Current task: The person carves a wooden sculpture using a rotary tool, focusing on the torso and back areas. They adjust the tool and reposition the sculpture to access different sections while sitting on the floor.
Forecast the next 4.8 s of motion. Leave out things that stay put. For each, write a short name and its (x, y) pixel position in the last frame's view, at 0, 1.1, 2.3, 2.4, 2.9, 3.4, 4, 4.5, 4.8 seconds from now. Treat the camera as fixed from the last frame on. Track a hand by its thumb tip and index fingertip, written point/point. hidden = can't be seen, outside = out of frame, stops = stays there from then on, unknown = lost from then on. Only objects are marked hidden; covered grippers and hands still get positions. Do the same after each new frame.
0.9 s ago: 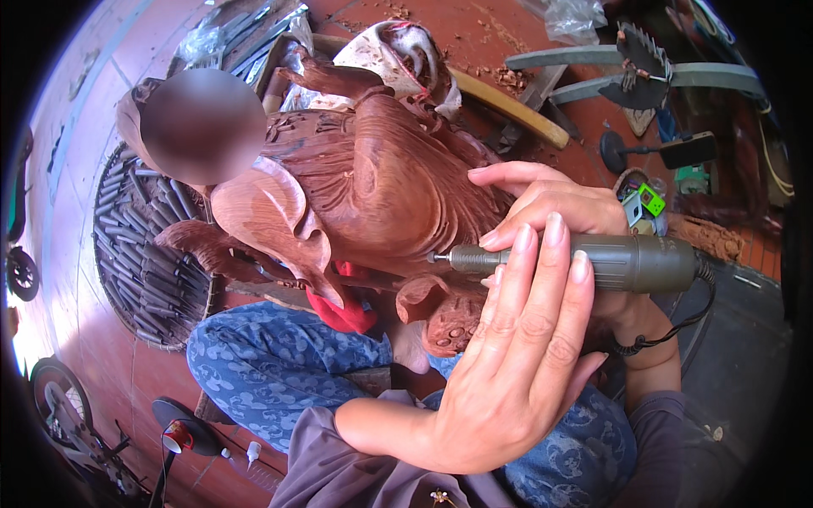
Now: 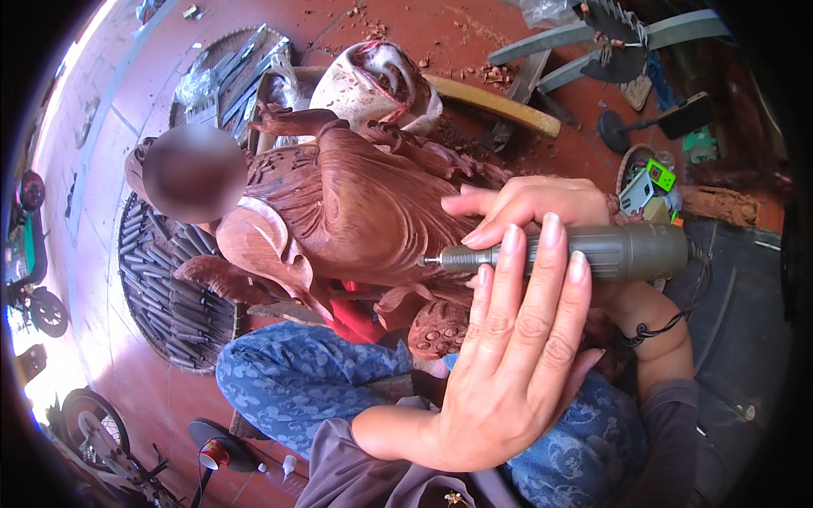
grey-green rotary carving tool: (572, 254) (564, 217) (559, 162) (561, 172) (571, 205) (558, 171) (562, 177) (558, 160) (552, 189)
left hand: (583, 346)/(574, 252) (569, 313)/(554, 205) (576, 275)/(560, 157) (578, 283)/(566, 167) (581, 322)/(555, 213) (565, 295)/(545, 179) (566, 300)/(550, 182) (581, 272)/(564, 156) (558, 269)/(561, 143)
right hand: (500, 265)/(491, 245) (480, 240)/(476, 223) (494, 177)/(481, 173) (502, 181)/(489, 179) (476, 231)/(495, 219) (468, 196)/(487, 197) (471, 200)/(491, 197) (500, 164)/(471, 161) (509, 147)/(446, 131)

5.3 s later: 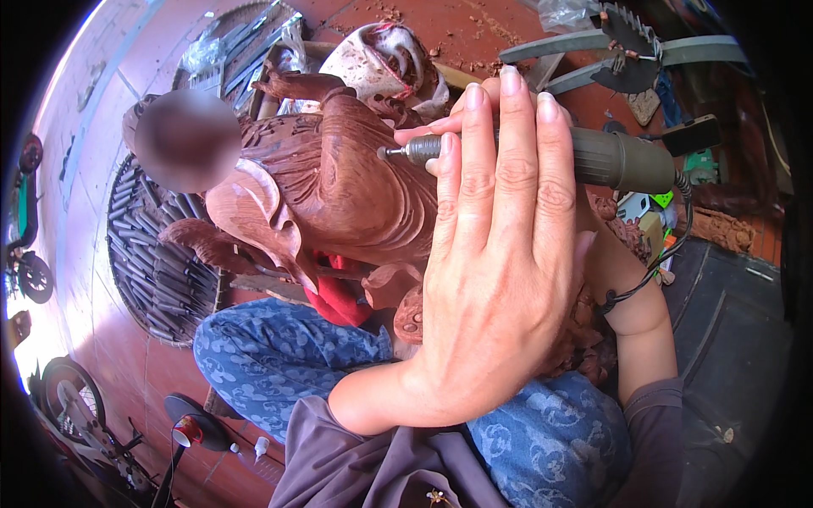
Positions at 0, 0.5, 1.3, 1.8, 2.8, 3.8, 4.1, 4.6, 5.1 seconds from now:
grey-green rotary carving tool: (544, 154) (548, 142) (554, 143) (559, 148) (544, 139) (543, 143) (553, 150) (547, 149) (554, 166)
left hand: (557, 233)/(542, 103) (566, 225)/(546, 93) (559, 224)/(549, 106) (551, 240)/(553, 108) (558, 225)/(538, 100) (557, 231)/(532, 108) (559, 235)/(543, 119) (554, 228)/(540, 111) (551, 247)/(543, 131)
right hand: (500, 136)/(449, 93) (530, 113)/(455, 92) (518, 117)/(462, 97) (497, 150)/(432, 105) (535, 111)/(469, 74) (519, 105)/(460, 83) (530, 134)/(463, 106) (502, 126)/(436, 103) (503, 144)/(427, 119)

